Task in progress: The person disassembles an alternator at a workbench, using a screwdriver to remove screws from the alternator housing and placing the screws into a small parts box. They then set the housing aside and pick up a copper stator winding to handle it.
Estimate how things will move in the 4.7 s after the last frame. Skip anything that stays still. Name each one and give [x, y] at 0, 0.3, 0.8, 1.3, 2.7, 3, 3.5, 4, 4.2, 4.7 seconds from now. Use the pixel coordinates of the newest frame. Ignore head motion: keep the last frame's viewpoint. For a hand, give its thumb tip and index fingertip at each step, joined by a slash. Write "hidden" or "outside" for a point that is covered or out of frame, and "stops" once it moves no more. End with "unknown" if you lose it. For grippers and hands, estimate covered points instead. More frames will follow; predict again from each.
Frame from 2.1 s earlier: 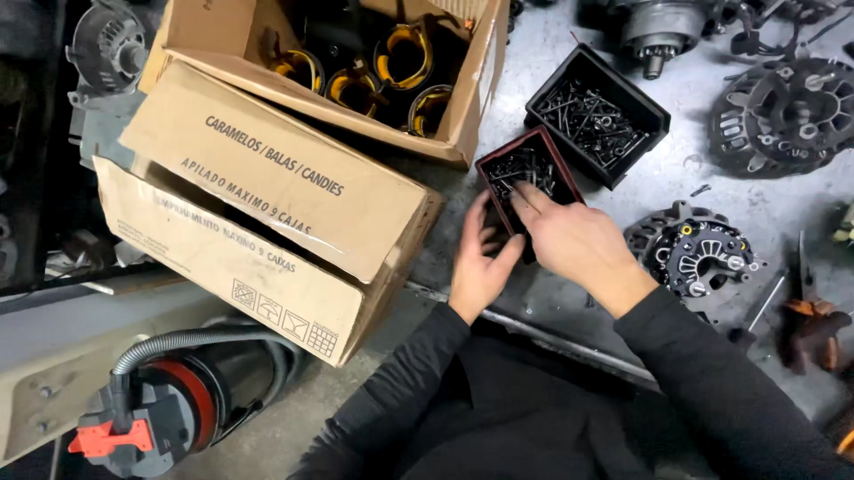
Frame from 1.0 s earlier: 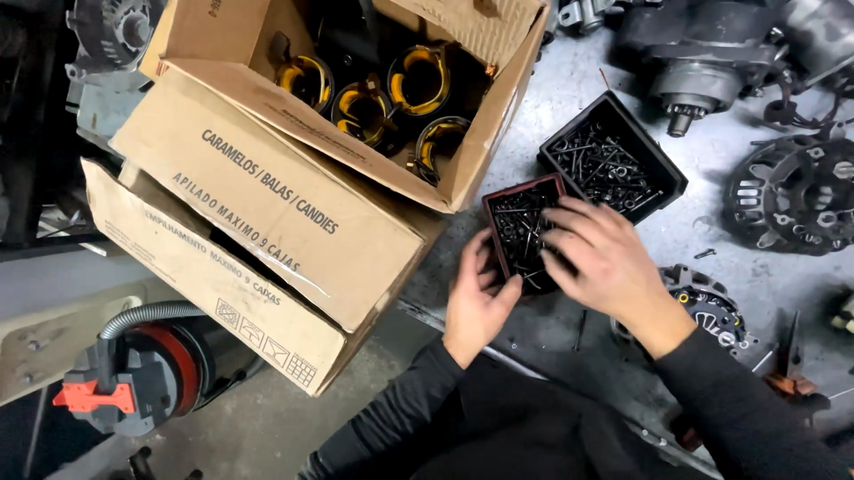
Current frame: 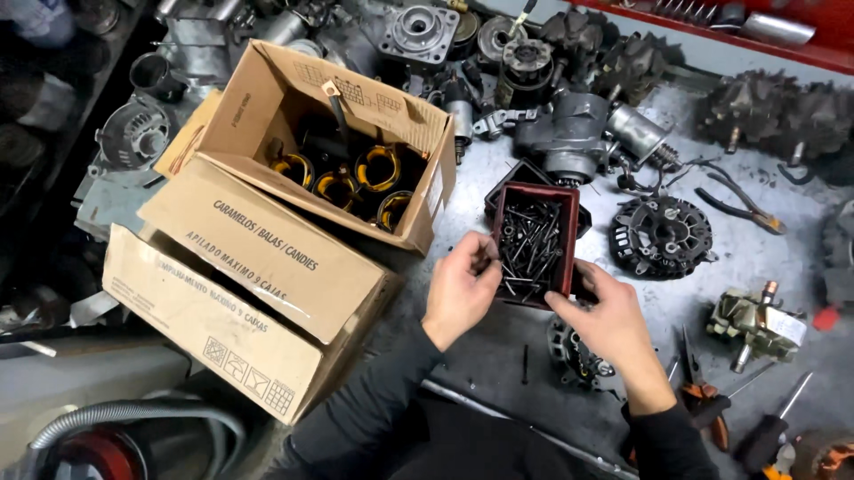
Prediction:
red parts bin of screws: [535, 245] [550, 210] [557, 206] [533, 260] [535, 255] [538, 257] [543, 260] stops
black parts bin of screws: [520, 184] [520, 184] [514, 180] [476, 244] [475, 257] [479, 260] [482, 265] [484, 269] stops
left hand: [497, 263]/[493, 255] [508, 218]/[507, 208] [501, 199]/[500, 194] [502, 297]/[468, 245] [514, 310]/[475, 245] [515, 313]/[475, 248] [514, 317]/[477, 252] [515, 315]/[477, 252] [514, 318]/[477, 253] [513, 322]/[478, 256]
right hand: [551, 297]/[566, 260] [555, 252]/[574, 223] [565, 245]/[588, 202] [558, 273]/[578, 228] [506, 271]/[525, 269] [514, 258]/[525, 256] [512, 273]/[519, 267] [566, 254]/[578, 261] [530, 301]/[535, 284] [513, 260]/[515, 243]

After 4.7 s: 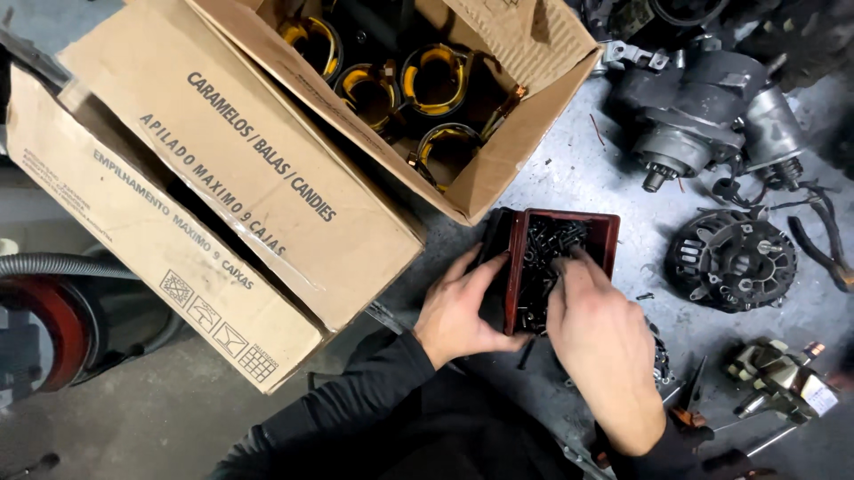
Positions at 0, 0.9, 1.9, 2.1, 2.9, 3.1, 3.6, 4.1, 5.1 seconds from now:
red parts bin of screws: [559, 268] [558, 272] [579, 251] stops
black parts bin of screws: [496, 260] [493, 256] [595, 298] stops
black and orange screwdriver: hidden hidden hidden hidden [727, 413] [727, 413] [727, 413] [727, 413] [779, 447]
alternator housing with rectifier: [657, 357] [657, 357] [657, 357] [657, 357] [657, 357] [657, 357] [657, 357] [657, 357] outside
small dark screw: hidden [581, 266] [586, 393] [605, 409] [653, 398] [641, 382] hidden hidden hidden
left hand: [524, 340]/[503, 251] [520, 340]/[501, 254] [566, 382]/[581, 363] [584, 420]/[597, 377] [592, 408]/[590, 383] [582, 401]/[579, 380] [600, 410]/[600, 388] [672, 433]/[675, 413] [656, 420]/[690, 396]
right hand: [559, 288]/[564, 263] [601, 264]/[646, 297] [590, 402]/[634, 426] [616, 428]/[625, 409] [655, 410]/[661, 398] [644, 391]/[651, 385] [716, 436]/[730, 432] [731, 455]/[762, 448] [790, 463]/[841, 468]

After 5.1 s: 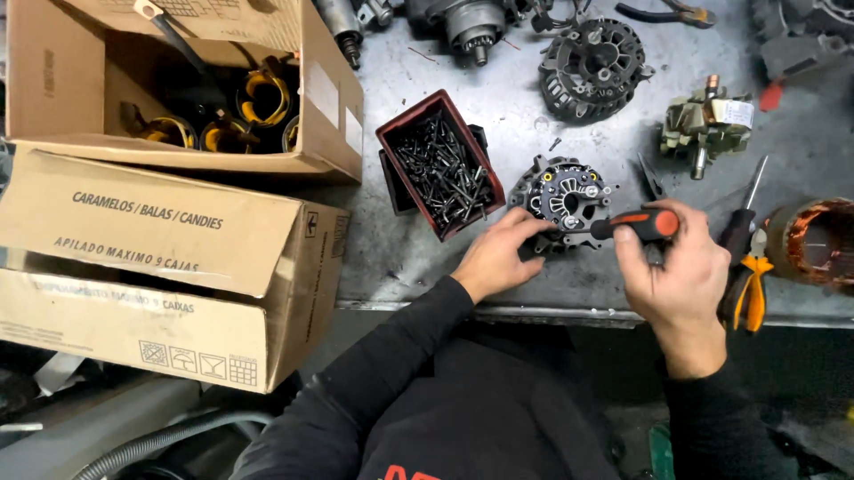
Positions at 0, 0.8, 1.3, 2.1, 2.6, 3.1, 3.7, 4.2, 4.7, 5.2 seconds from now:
black and orange screwdriver: [635, 225] [623, 229] [629, 229] [621, 220] [612, 222] [590, 229] [616, 224] [602, 236] [582, 232] [592, 234]
left hand: [539, 264]/[552, 227] [541, 264]/[548, 231] [541, 265]/[549, 231] [540, 257]/[552, 217] [578, 220]/[587, 196] [585, 251]/[587, 217] [548, 271]/[579, 202] [563, 263]/[568, 206] [563, 244]/[577, 214] [561, 246]/[573, 215]
right hand: [622, 229]/[660, 208] [605, 234]/[643, 208] [612, 233]/[648, 213] [592, 227]/[637, 207] [596, 238]/[624, 186] [590, 250]/[622, 222] [607, 249]/[668, 240] [632, 257]/[616, 211] [629, 267]/[601, 221] [599, 255]/[653, 243]

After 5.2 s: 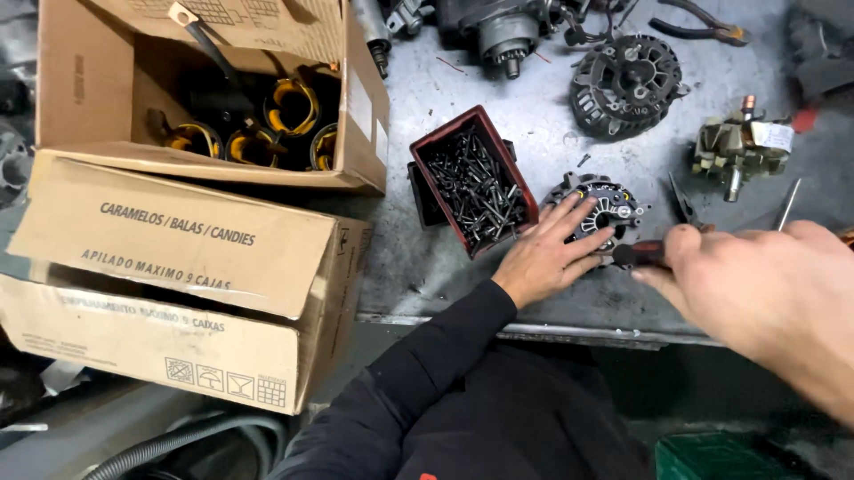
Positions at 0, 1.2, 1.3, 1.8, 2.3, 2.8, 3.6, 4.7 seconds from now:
red parts bin of screws: [472, 180] [472, 180] [472, 180] [476, 189] [454, 192] [438, 194] stops
black and orange screwdriver: [636, 253] [625, 260] [620, 258] [670, 312] [588, 256] [467, 173] [483, 187] [473, 174]
alternator housing with rectifier: [592, 217] [583, 222] [556, 252] stops
left hand: [599, 264]/[613, 232] [589, 279]/[600, 234] [579, 310]/[573, 256] [482, 203]/[471, 178] [442, 218]/[422, 183] [429, 227]/[398, 182] stops
right hand: [648, 277]/[707, 266] [632, 281]/[672, 265] [629, 276]/[673, 262] [709, 326]/[719, 295] unknown

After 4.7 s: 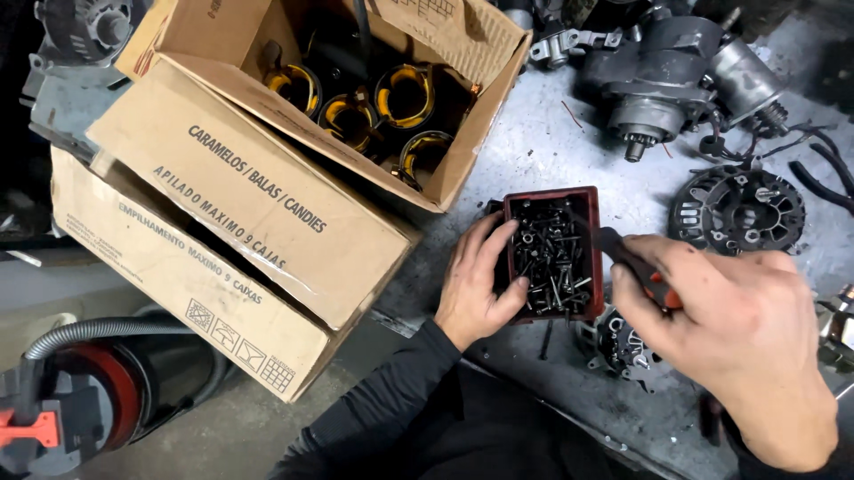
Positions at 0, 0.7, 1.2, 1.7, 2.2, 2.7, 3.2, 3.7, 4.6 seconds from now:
black and orange screwdriver: [635, 267] [606, 282] [641, 291] [621, 279] [626, 316] [678, 281] [682, 326] [650, 286] [665, 352]
left hand: [523, 282]/[511, 220] [527, 287]/[509, 220] [529, 291]/[510, 220] [531, 317]/[514, 222] [531, 318]/[514, 222] [530, 316]/[515, 222] [530, 325]/[516, 224] [529, 319]/[515, 222] [559, 306]/[562, 252]
right hand: [621, 263]/[637, 249] [592, 287]/[600, 264] [629, 282]/[649, 267] [595, 277]/[617, 266] [615, 301]/[633, 288] [663, 275]/[692, 269] [662, 314]/[695, 316] [632, 278]/[648, 269] [664, 355]/[674, 325]

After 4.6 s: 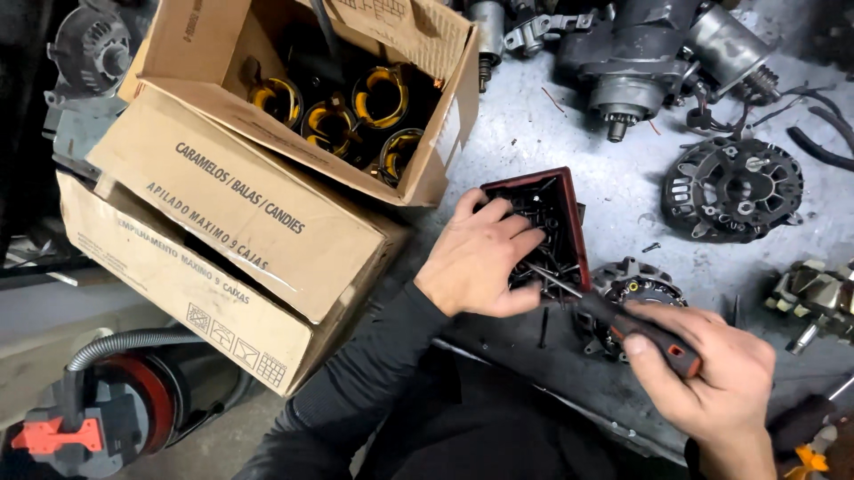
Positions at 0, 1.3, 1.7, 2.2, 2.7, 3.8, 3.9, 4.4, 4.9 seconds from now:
black and orange screwdriver: [634, 329] [721, 352] [719, 352] [591, 299] [630, 319] [607, 292] [632, 305] [593, 309] [583, 299]
left hand: [533, 291]/[536, 239] [533, 229]/[541, 229] [521, 208]/[515, 185] [517, 257]/[524, 187] [499, 226]/[517, 181] [510, 250]/[530, 181] [506, 244]/[534, 179] [517, 218]/[520, 181] [521, 209]/[528, 168]
right hand: [633, 332]/[641, 302] [747, 359]/[742, 338] [739, 359]/[738, 339] [577, 299]/[594, 278] [613, 317]/[635, 300] [593, 294]/[611, 279] [618, 304]/[640, 292] [575, 306]/[593, 295] [570, 294]/[589, 283]

